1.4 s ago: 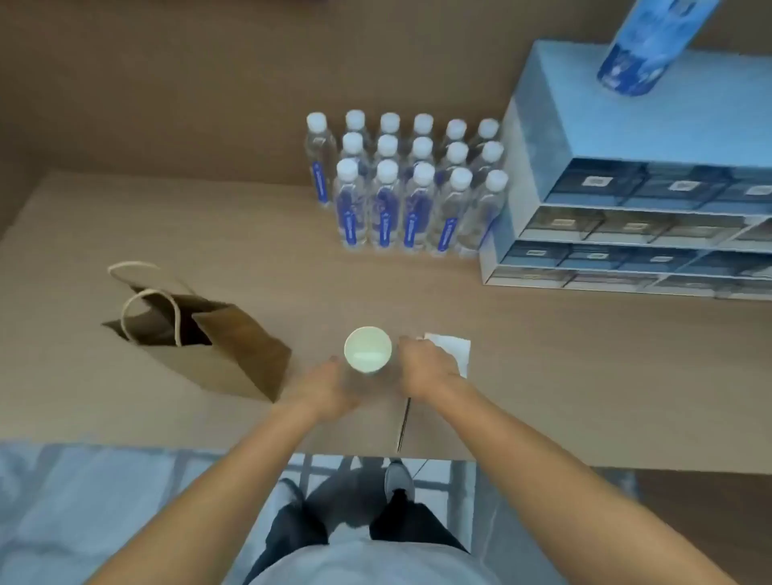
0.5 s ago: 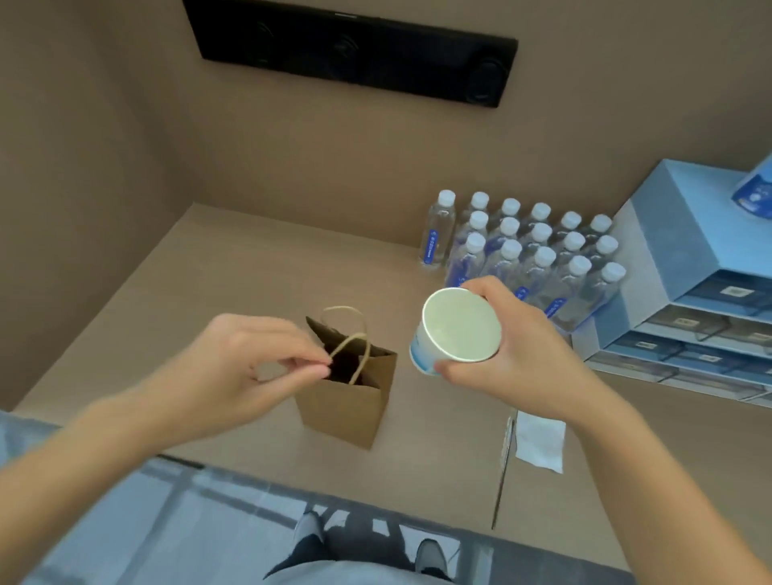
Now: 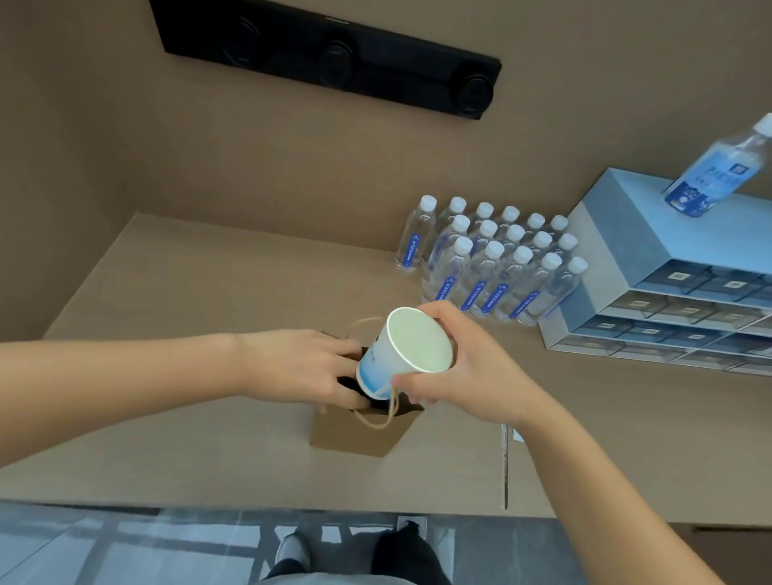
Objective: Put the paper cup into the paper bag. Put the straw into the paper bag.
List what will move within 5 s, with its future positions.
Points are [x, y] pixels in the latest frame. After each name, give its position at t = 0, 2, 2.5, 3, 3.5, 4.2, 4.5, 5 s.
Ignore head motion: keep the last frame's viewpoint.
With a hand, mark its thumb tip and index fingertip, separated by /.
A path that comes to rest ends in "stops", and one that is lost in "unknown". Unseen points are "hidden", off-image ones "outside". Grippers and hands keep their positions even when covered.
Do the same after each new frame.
white and blue paper cup: [404, 352] hidden [341, 394] stops
brown paper bag: [361, 416] [342, 378] [352, 385] stops
wrapped straw: [505, 464] [505, 464] [505, 464] [498, 434] [447, 453] [453, 334] [381, 344] hidden
left hand: [336, 390]/[363, 394] [303, 428]/[290, 420] [291, 361]/[299, 353] [290, 413]/[271, 389] [291, 410]/[271, 384] [290, 413]/[270, 388] stops
right hand: [397, 383]/[406, 329] [330, 396]/[330, 390] [453, 324]/[436, 325] [495, 481]/[496, 480] [469, 484]/[477, 494] [509, 358]/[500, 353] [416, 319]/[411, 332] [367, 325]/[365, 332]

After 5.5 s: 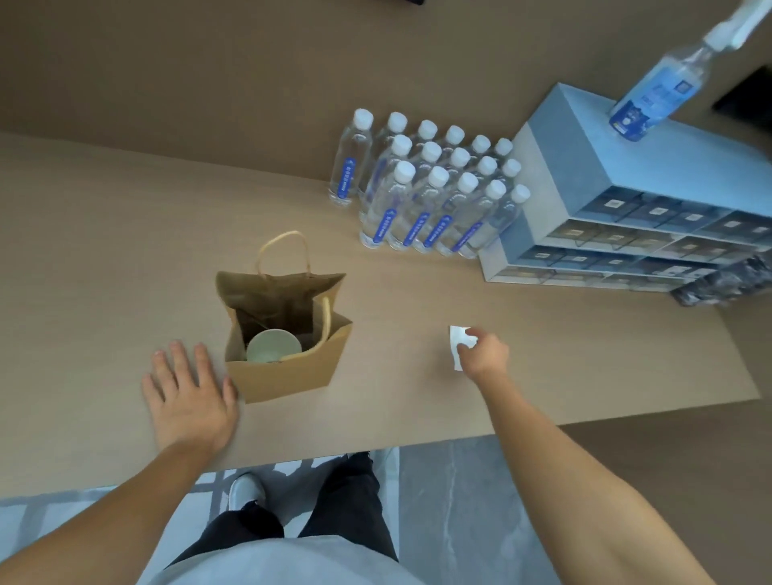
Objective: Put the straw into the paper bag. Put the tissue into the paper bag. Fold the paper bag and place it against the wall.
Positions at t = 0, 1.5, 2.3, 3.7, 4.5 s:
brown paper bag: [285, 339] [285, 339] [285, 339] [295, 330] [295, 360]
white tissue: [462, 346] [396, 248] hidden hidden hidden
left hand: [225, 387]/[195, 366] [224, 381]/[191, 353] [223, 374]/[189, 348] [248, 365]/[249, 325] [231, 336]/[260, 335]
right hand: [461, 344]/[465, 334] [411, 269]/[399, 241] [269, 295]/[261, 298] [343, 372]/[333, 346] [358, 343]/[329, 343]

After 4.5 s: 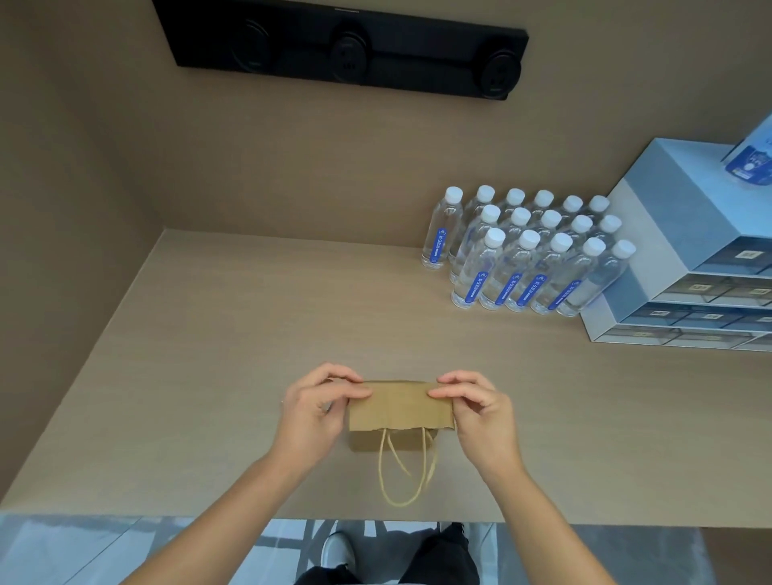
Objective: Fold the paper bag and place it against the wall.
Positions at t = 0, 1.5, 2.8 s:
brown paper bag: [398, 415] [389, 380] [366, 227]
left hand: [344, 389]/[368, 390] [361, 345]/[357, 339] [345, 207]/[349, 176]
right hand: [455, 403]/[429, 401] [424, 358]/[426, 347] [408, 211]/[392, 187]

